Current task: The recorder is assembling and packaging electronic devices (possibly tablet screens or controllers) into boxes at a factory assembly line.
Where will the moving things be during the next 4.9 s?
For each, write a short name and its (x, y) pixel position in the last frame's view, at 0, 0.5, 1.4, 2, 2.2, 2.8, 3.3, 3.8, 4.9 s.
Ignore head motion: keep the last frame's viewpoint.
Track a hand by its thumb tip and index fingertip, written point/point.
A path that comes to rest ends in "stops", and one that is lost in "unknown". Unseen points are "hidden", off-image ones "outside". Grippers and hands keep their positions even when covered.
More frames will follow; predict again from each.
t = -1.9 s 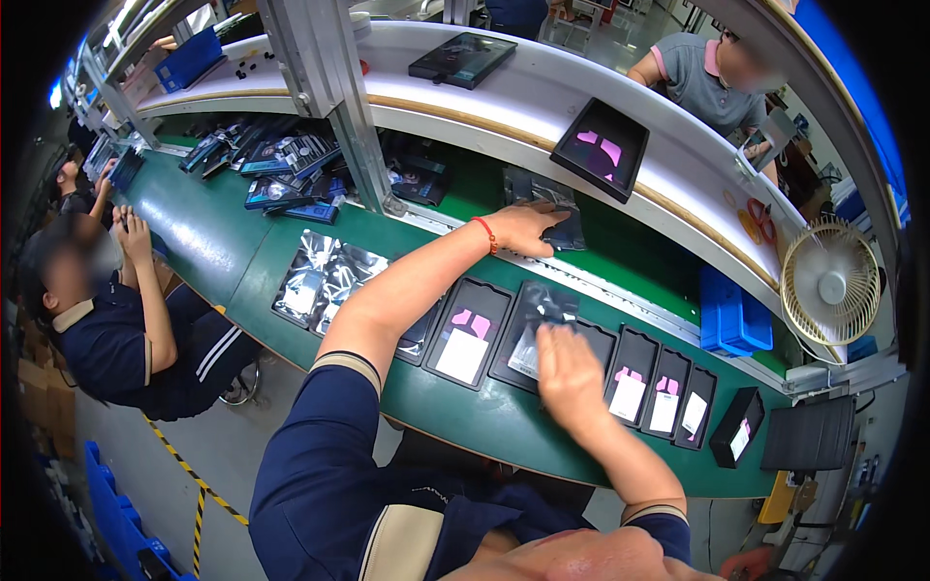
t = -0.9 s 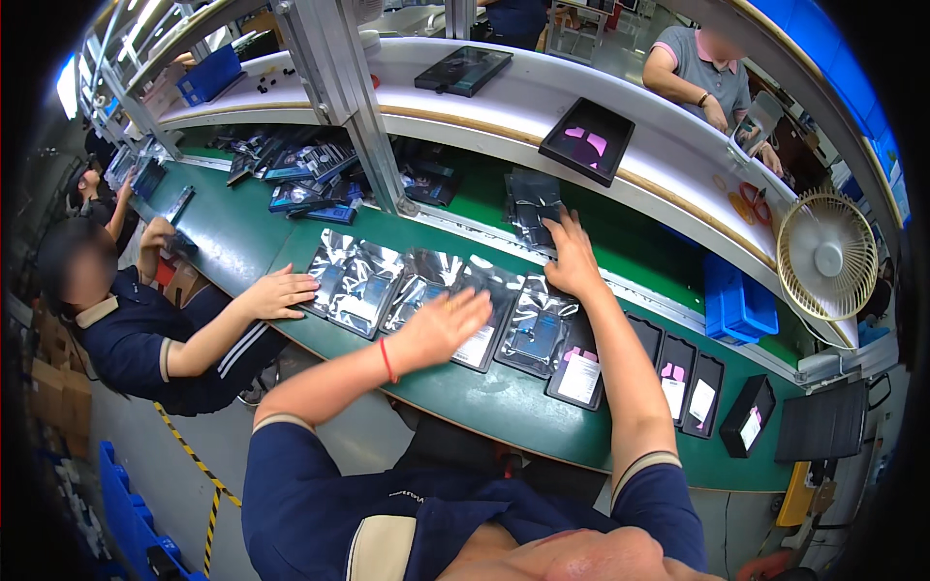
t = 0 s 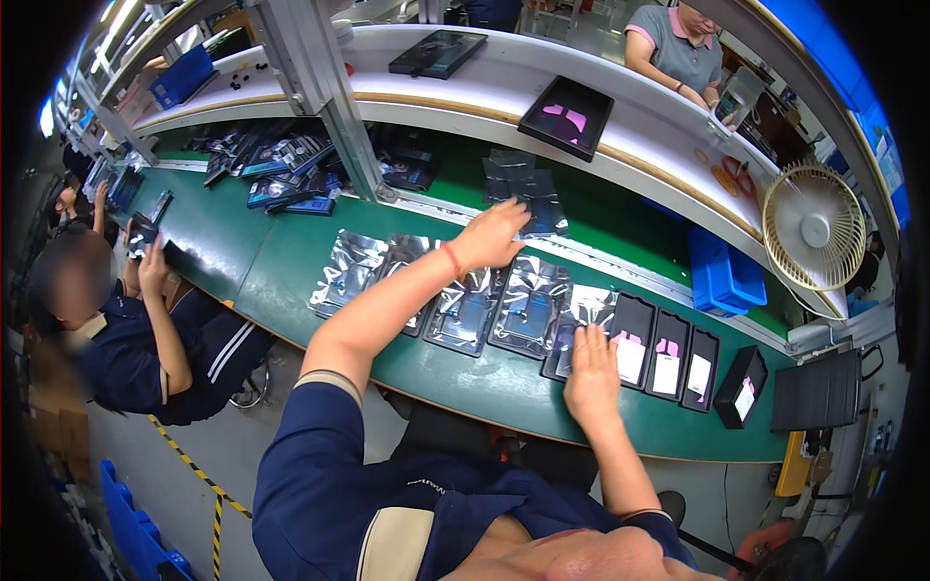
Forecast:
silver anti-static bag with part: (584, 328) (586, 330) (465, 324) stops
silver anti-static bag with part: (529, 199) (523, 189) (512, 188) (522, 195) (548, 314) (532, 322) stops
silver anti-static bag with part: hidden hidden hidden hidden (517, 185) (513, 182) (521, 182) (588, 335) (577, 351)
silver anti-static bag with part: hidden hidden hidden hidden hidden hidden hidden (512, 183) (631, 352)
black plastic tray with card: (700, 369) (700, 369) (676, 355) (644, 353) (635, 344) (624, 370) (624, 370) (624, 370) (627, 381)
left hand: (523, 247)/(525, 219) (537, 234)/(537, 201) (498, 230)/(525, 210) (503, 223)/(524, 195) (534, 344)/(553, 315) (555, 387)/(549, 332) (497, 195)/(481, 185) (499, 163)/(492, 162) (612, 387)/(618, 365)
right hand: (569, 364)/(583, 328) (532, 375)/(571, 333) (651, 357)/(675, 345) (614, 356)/(645, 344) (604, 355)/(637, 341) (492, 231)/(508, 187) (562, 214)/(558, 196) (544, 392)/(579, 357) (630, 361)/(645, 357)

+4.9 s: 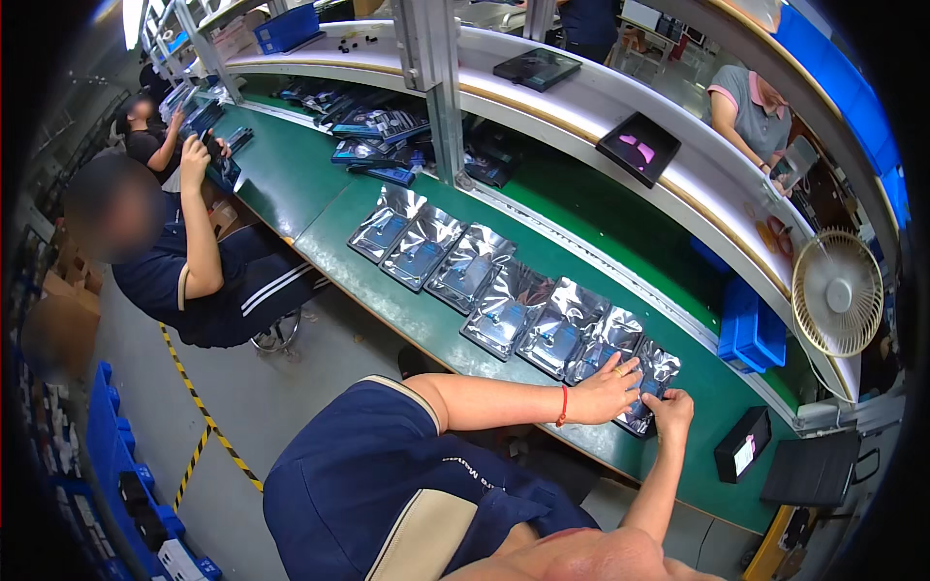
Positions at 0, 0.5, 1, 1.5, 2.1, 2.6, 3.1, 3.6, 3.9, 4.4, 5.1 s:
silver anti-static bag with part: (650, 383) (644, 387) (642, 388) (658, 374) (614, 412) (671, 370) (665, 374) (656, 351) (654, 340) hidden hidden
black plastic tray with card: (641, 405) (639, 396) (639, 394) (655, 371) (615, 409) (681, 364) (671, 370) (664, 349) (663, 338) (640, 362) hidden
black printed retail box: (491, 160) (491, 160) (504, 155) (609, 330) (574, 386) (580, 376) (579, 378) (585, 374) (594, 368) (594, 378) (594, 376)
left hand: (625, 411)/(635, 392) (529, 215)/(535, 204) (510, 170)/(527, 159) (617, 302)/(622, 258) (581, 401)/(597, 322) (574, 399)/(602, 325) (570, 404)/(615, 338) (577, 398)/(609, 323) (577, 394)/(606, 311) (583, 406)/(613, 315) (585, 403)/(620, 319)
right hand: (647, 392)/(661, 393) (643, 398)/(647, 392) (642, 397)/(646, 389) (650, 384)/(649, 362) (611, 423)/(613, 410) (657, 376)/(658, 377) (648, 385)/(648, 383) (635, 363)/(631, 352) (636, 361)/(638, 343) (619, 377)/(635, 374) (615, 393)/(629, 358)

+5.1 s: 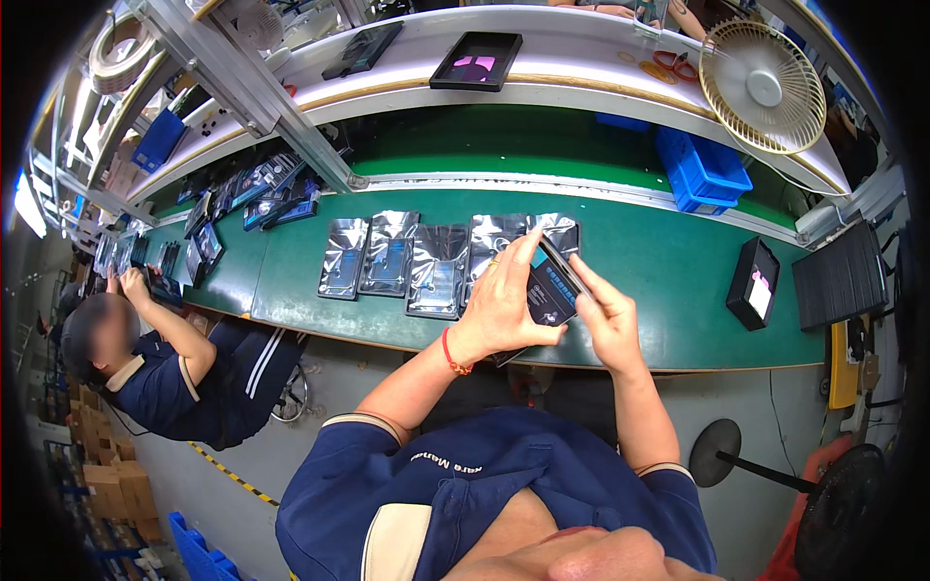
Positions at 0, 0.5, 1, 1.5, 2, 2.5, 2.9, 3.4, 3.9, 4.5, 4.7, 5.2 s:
silver anti-static bag with part: (558, 234) (558, 234) (558, 234) (558, 234) (526, 208) (546, 244) (701, 286) (760, 317) (752, 280) (746, 284) (744, 282) (757, 293)
black plastic tray with card: (529, 271) (529, 271) (529, 271) (529, 271) (515, 195) (536, 245) (697, 286) (759, 316) (792, 288) (770, 281) (770, 284) (793, 304)
black printed retail box: (535, 295) (543, 297) (541, 290) (624, 276) (633, 288) stops
black printed retail box: hidden hidden hidden hidden hidden (515, 151) (581, 250) (591, 253) (569, 296) (556, 277) (555, 277) (556, 288)
left hand: (556, 322)/(538, 227) (564, 338)/(547, 247) (575, 327)/(545, 239) (486, 164)/(473, 134) (448, 113)/(450, 99) (489, 182)/(491, 159) (571, 288)/(571, 279) (576, 297)/(633, 263) (583, 317)/(600, 235) (565, 305)/(577, 219) (562, 300)/(576, 218) (563, 314)/(588, 230)
right hand: (576, 300)/(574, 259) (595, 278)/(596, 281) (590, 299)/(591, 266) (657, 246)/(666, 228) (552, 281)/(593, 230) (567, 259)/(572, 242) (698, 286)/(703, 282) (729, 322)/(734, 311) (683, 272)/(698, 255) (673, 277)/(709, 254) (672, 279)/(704, 255) (682, 276)/(692, 259)

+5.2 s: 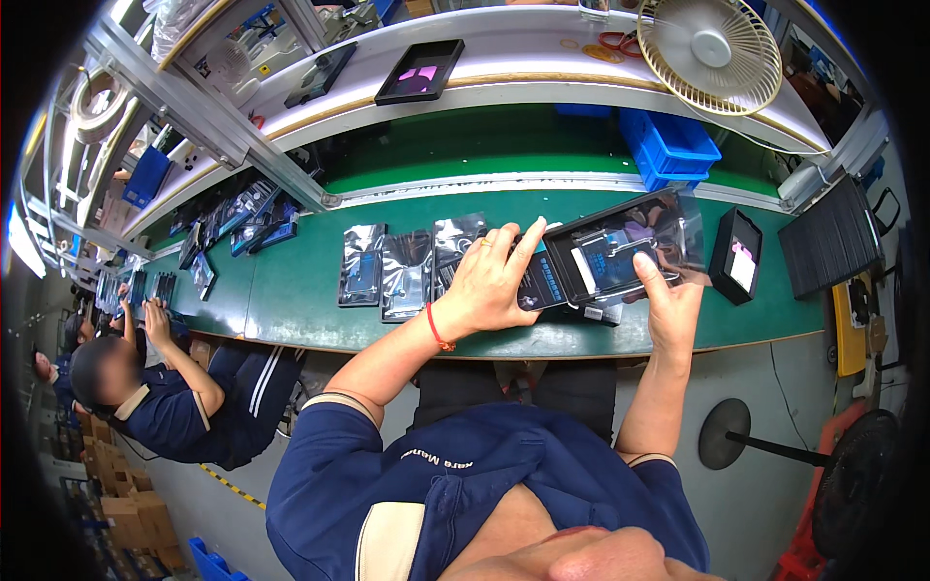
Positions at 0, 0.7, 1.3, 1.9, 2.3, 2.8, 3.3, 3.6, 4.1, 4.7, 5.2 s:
silver anti-static bag with part: (634, 250) (617, 239) (578, 233) (574, 249) hidden hidden hidden hidden hidden hidden hidden
black plastic tray with card: (618, 248) (603, 240) (574, 240) (575, 246) hidden hidden hidden hidden hidden hidden hidden
black printed retail box: (516, 282) (519, 293) (520, 283) (522, 282) (527, 274) (526, 269) (535, 279) (536, 270) (528, 280) (540, 283) (616, 273)
left hand: (530, 307)/(539, 221) (535, 318)/(546, 231) (546, 305)/(529, 216) (546, 309)/(540, 224) (552, 309)/(530, 211) (553, 303)/(530, 218) (547, 309)/(558, 237) (558, 304)/(545, 220) (555, 305)/(545, 219) (566, 311)/(554, 224) (590, 279)/(565, 210)
right hand: (641, 254)/(652, 235) (621, 237)/(620, 233) (607, 228)/(609, 224) (575, 265)/(590, 250) (565, 284)/(562, 261) (590, 287)/(575, 238) (587, 273)/(573, 237) (591, 278)/(580, 238) (577, 275)/(577, 247) (590, 279)/(590, 258) (641, 236)/(659, 222)

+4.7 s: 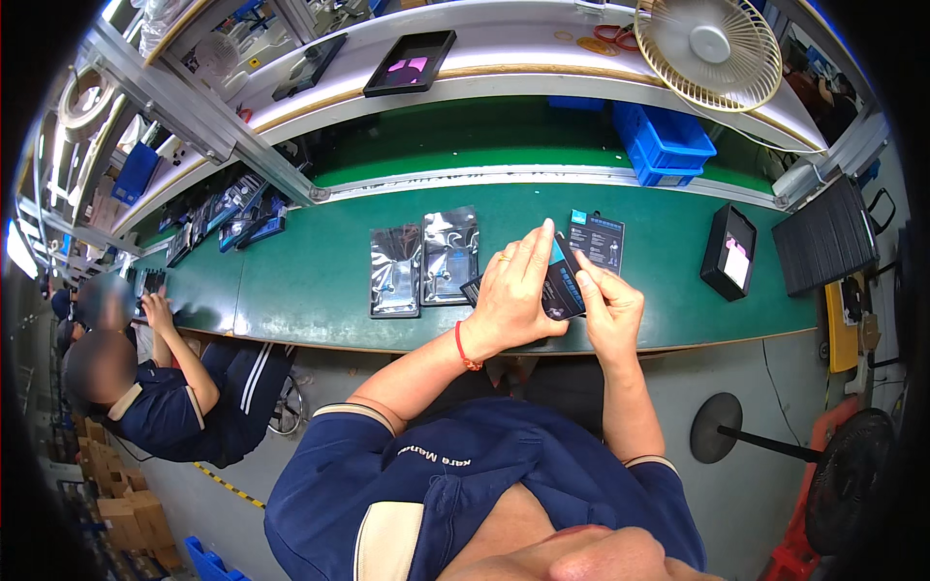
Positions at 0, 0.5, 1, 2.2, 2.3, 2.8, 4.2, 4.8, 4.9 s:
silver anti-static bag with part: (450, 254) (450, 254) (392, 259) (326, 323) (323, 319) (473, 205) (456, 228) (480, 242) (482, 242)
black plastic tray with card: (449, 263) (449, 263) (390, 268) (318, 331) (314, 327) (473, 210) (468, 218) (483, 234) (485, 235)
black printed retail box: (532, 279) (612, 269) (519, 265) (329, 263) stops
black printed retail box: hidden hidden hidden hidden hidden hidden (393, 289) (410, 299) (413, 299)
left hand: (558, 306)/(547, 218) (583, 274)/(558, 205) (419, 278)/(400, 253) (346, 365)/(334, 343) (344, 361)/(331, 339) (294, 227)/(290, 207) (421, 306)/(373, 228) (447, 314)/(411, 232) (449, 317)/(415, 234)
right hand: (583, 274)/(583, 253) (635, 232)/(653, 217) (546, 235)/(570, 209) (382, 306)/(387, 315) (377, 313)/(381, 323) (491, 210)/(494, 200) (497, 229)/(502, 202) (505, 251)/(516, 221) (508, 253)/(519, 223)

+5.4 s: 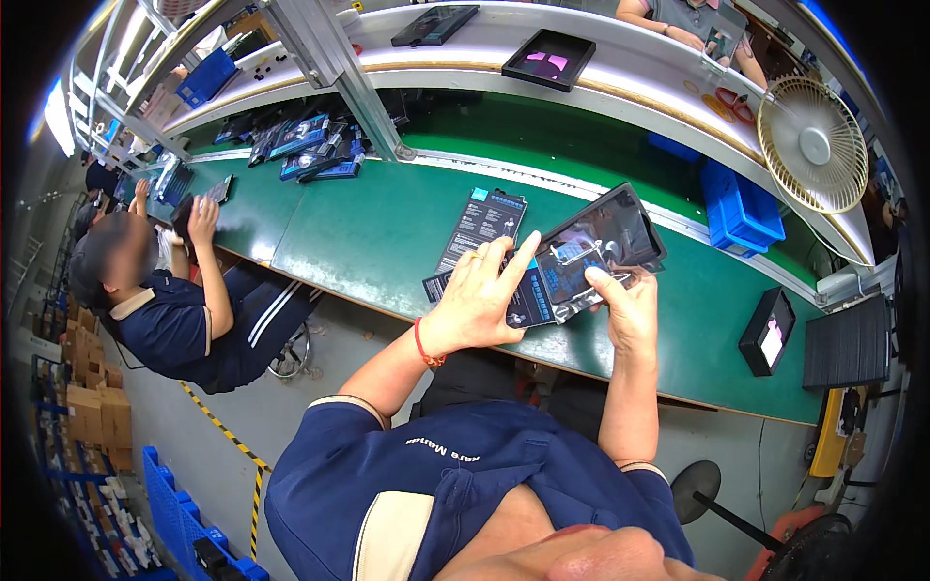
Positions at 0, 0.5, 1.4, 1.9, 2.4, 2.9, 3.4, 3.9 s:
silver anti-static bag with part: (594, 256) (574, 249) hidden hidden hidden hidden hidden hidden
black plastic tray with card: (596, 248) (579, 242) (554, 257) hidden hidden hidden hidden hidden
black printed retail box: (484, 228) (484, 228) (484, 228) (484, 228) (484, 228) (484, 228) (484, 228) (481, 253)
black printed retail box: (494, 295) (503, 297) (530, 292) (539, 280) (527, 297) (533, 300) (522, 259) (480, 238)
left hand: (514, 323)/(536, 236) (532, 310)/(525, 226) (552, 324)/(538, 227) (551, 309)/(538, 217) (549, 324)/(558, 236) (556, 330)/(554, 237) (562, 258)/(502, 172) (483, 251)/(457, 234)
right hand: (590, 272)/(599, 257) (559, 275)/(567, 247) (569, 287)/(576, 276) (584, 285)/(588, 238) (573, 288)/(575, 266) (579, 291)/(579, 289) (559, 262)/(592, 226) (490, 270)/(514, 233)

